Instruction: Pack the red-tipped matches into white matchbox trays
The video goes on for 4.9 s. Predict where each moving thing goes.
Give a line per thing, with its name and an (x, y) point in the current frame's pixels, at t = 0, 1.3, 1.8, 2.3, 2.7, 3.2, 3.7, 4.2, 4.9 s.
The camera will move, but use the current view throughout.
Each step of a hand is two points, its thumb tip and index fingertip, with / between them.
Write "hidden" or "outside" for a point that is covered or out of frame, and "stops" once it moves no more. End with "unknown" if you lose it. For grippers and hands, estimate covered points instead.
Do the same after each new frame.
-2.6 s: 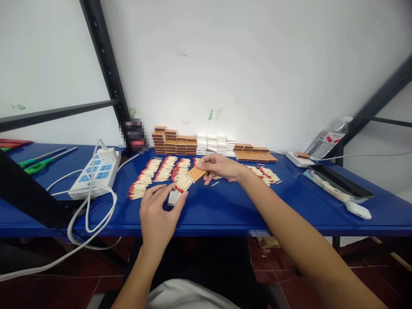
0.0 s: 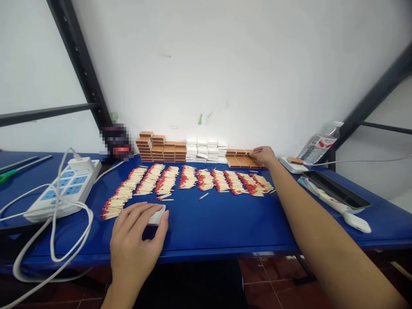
white matchbox tray: (156, 215) (157, 215) (157, 215) (178, 219) (180, 218) (189, 225) (178, 223) (160, 220) (162, 219)
red-tipped match: (204, 196) (204, 196) (204, 196) (199, 198) (171, 199) (171, 200) (171, 200) (168, 201) (162, 219)
left hand: (164, 213)/(165, 208) (165, 213)/(163, 209) (162, 218)/(158, 203) (174, 226)/(169, 211) (174, 227)/(175, 212) (180, 229)/(182, 215) (175, 231)/(172, 222) (158, 229)/(153, 219) (160, 228)/(156, 220)

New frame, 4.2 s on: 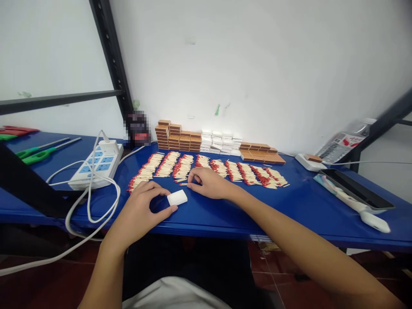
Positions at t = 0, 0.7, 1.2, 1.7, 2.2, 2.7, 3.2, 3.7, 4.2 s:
red-tipped match: (183, 184) (179, 198) hidden hidden hidden hidden hidden hidden hidden
red-tipped match: (180, 181) (180, 181) (179, 181) (183, 183) (180, 191) hidden hidden hidden hidden
right hand: (189, 185)/(190, 185) (184, 194)/(186, 196) (183, 181)/(182, 183) (189, 182)/(190, 184) (186, 189)/(189, 190) (186, 182)/(186, 184) (185, 182)/(182, 180) (186, 183)/(187, 184) (186, 184)/(187, 185)

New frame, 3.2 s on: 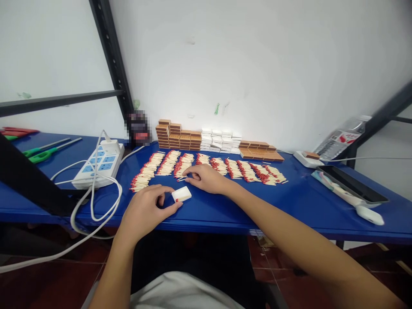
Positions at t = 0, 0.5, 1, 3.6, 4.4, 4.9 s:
right hand: (187, 180)/(184, 178) (188, 181)/(188, 182) (187, 181)/(188, 183) (185, 179)/(186, 182) (181, 190)/(187, 194) (188, 179)/(192, 179)

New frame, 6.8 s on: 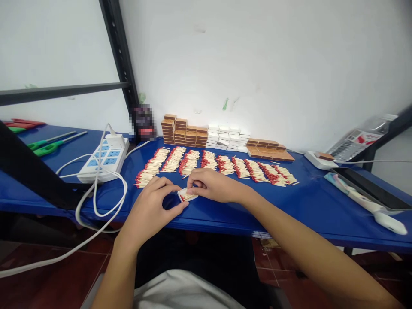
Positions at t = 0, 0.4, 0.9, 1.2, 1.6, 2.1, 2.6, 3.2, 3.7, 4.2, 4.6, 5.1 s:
right hand: (189, 189)/(192, 190) (191, 178)/(192, 180) (192, 179)/(194, 181) (191, 179)/(194, 180) (191, 177)/(195, 179) (190, 180)/(192, 181) (185, 178)/(186, 179) (192, 175)/(195, 177) (193, 176)/(195, 178) (195, 175)/(197, 176) (191, 175)/(193, 176) (191, 176)/(194, 178)

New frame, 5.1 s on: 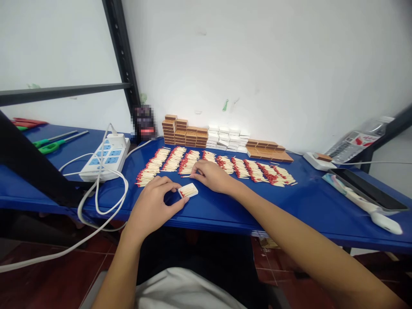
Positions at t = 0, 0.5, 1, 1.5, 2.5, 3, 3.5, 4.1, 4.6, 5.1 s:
red-tipped match: (185, 178) (190, 185) hidden hidden hidden hidden hidden hidden hidden hidden
red-tipped match: hidden hidden hidden hidden hidden hidden (185, 174) (185, 175) (185, 178) (186, 187)
right hand: (191, 175)/(193, 177) (195, 182)/(198, 184) (190, 175)/(190, 177) (192, 176)/(195, 178) (193, 174)/(197, 176) (188, 180)/(188, 181) (190, 175)/(188, 175) (191, 175)/(191, 177) (190, 176)/(192, 178) (187, 185)/(189, 188)

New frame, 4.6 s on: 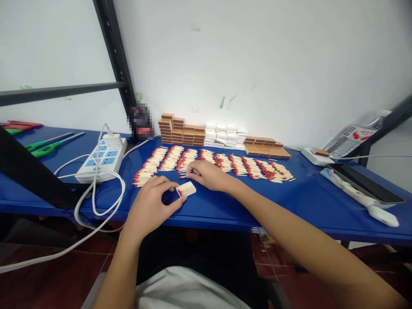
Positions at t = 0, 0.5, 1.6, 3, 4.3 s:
red-tipped match: (183, 177) (183, 186) hidden hidden hidden
right hand: (187, 175)/(189, 177) (184, 184)/(187, 187) (186, 187)/(189, 189) (187, 178)/(189, 180) (193, 173)/(195, 176)

